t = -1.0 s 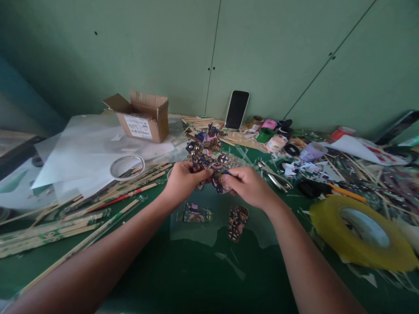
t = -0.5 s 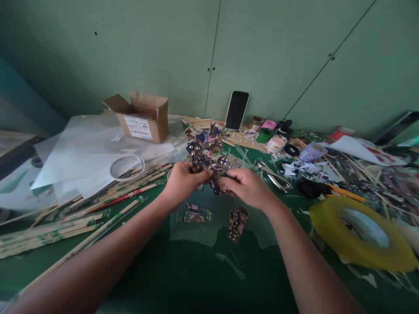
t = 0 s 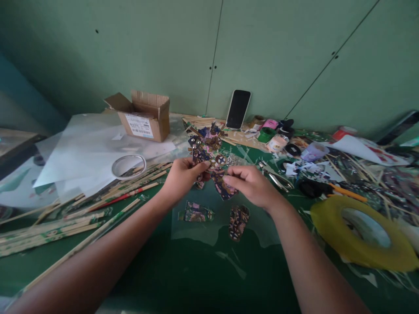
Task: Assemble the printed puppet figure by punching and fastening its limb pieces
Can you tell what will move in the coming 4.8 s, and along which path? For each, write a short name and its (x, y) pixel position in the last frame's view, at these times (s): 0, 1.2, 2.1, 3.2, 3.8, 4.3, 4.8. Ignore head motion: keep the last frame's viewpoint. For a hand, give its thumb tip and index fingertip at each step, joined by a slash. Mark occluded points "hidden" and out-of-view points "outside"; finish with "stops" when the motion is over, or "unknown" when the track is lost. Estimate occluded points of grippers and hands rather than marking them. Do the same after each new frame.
printed paper puppet figure: (210, 158) (209, 156) (207, 155) (194, 146) (204, 154) (207, 156) (214, 160)
left hand: (212, 163)/(207, 173) (214, 170)/(208, 178) (210, 166)/(204, 173) (203, 156)/(197, 164) (208, 166)/(204, 174) (211, 169)/(202, 179) (217, 175)/(209, 182)
right hand: (222, 175)/(235, 186) (222, 169)/(226, 155) (234, 160)/(235, 152) (247, 169)/(239, 164) (252, 166)/(251, 168) (218, 170)/(218, 174) (216, 169)/(225, 164)

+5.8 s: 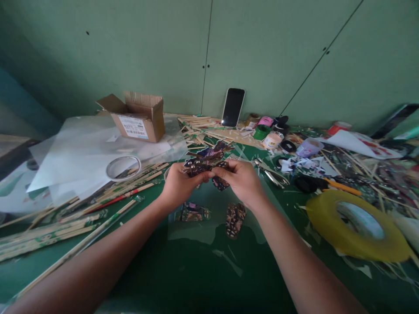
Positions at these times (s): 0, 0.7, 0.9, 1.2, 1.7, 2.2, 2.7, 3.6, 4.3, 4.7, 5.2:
printed paper puppet figure: (207, 163) (206, 161) (205, 158) (206, 159) (206, 160) (206, 158) (207, 161) (205, 162) (198, 153) (197, 147) (201, 150)
metal hole punch pliers: (272, 174) (272, 174) (272, 174) (272, 174) (272, 174) (272, 174) (272, 174) (272, 174) (272, 174) (274, 167) (209, 166)
left hand: (213, 173)/(204, 181) (214, 172)/(202, 181) (215, 171)/(202, 182) (215, 173)/(206, 181) (212, 174)/(201, 172) (213, 177)/(200, 178) (208, 165)/(202, 170) (210, 168)/(206, 172) (206, 166)/(199, 166) (210, 168)/(199, 165) (210, 169)/(201, 164)
right hand: (207, 166)/(220, 178) (210, 167)/(218, 178) (210, 168)/(221, 176) (212, 166)/(219, 174) (209, 169)/(211, 166) (209, 170)/(215, 176) (210, 165)/(222, 179) (209, 166)/(214, 173) (260, 169)/(264, 164) (274, 168)/(270, 166) (215, 167)/(217, 165)

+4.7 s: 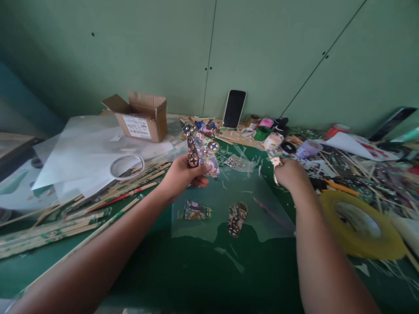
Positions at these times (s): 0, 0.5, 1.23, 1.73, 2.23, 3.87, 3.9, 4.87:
printed paper puppet figure: (201, 147) (205, 149) (181, 145) (179, 143) (179, 175) (177, 149) stops
metal hole punch pliers: (277, 167) (227, 163) (217, 166) (216, 166) (224, 164) (218, 170) stops
left hand: (214, 167)/(203, 164) (213, 169)/(205, 163) (206, 154)/(201, 159) (203, 155)/(198, 161) (209, 170)/(206, 167) (199, 162)/(194, 173) (199, 163)/(194, 174) unknown
right hand: (275, 168)/(271, 167) (219, 166)/(220, 164) (213, 173)/(223, 183) (212, 175)/(225, 182) (212, 170)/(219, 182) (217, 175)/(222, 181) (218, 175)/(221, 181) (214, 178)/(225, 186)

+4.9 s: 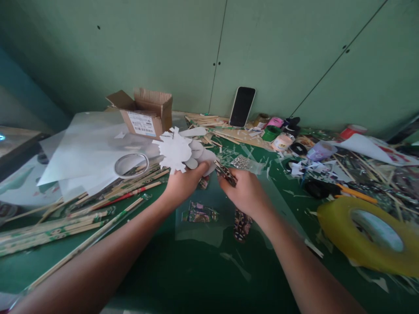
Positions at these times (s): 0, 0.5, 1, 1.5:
printed paper puppet figure: (183, 150) (183, 150) (187, 153) (196, 149)
metal hole punch pliers: (227, 174) (226, 174) (226, 173) (237, 169)
right hand: (220, 179)/(232, 188) (219, 179)/(234, 187) (221, 177)/(231, 188) (230, 172)/(239, 184)

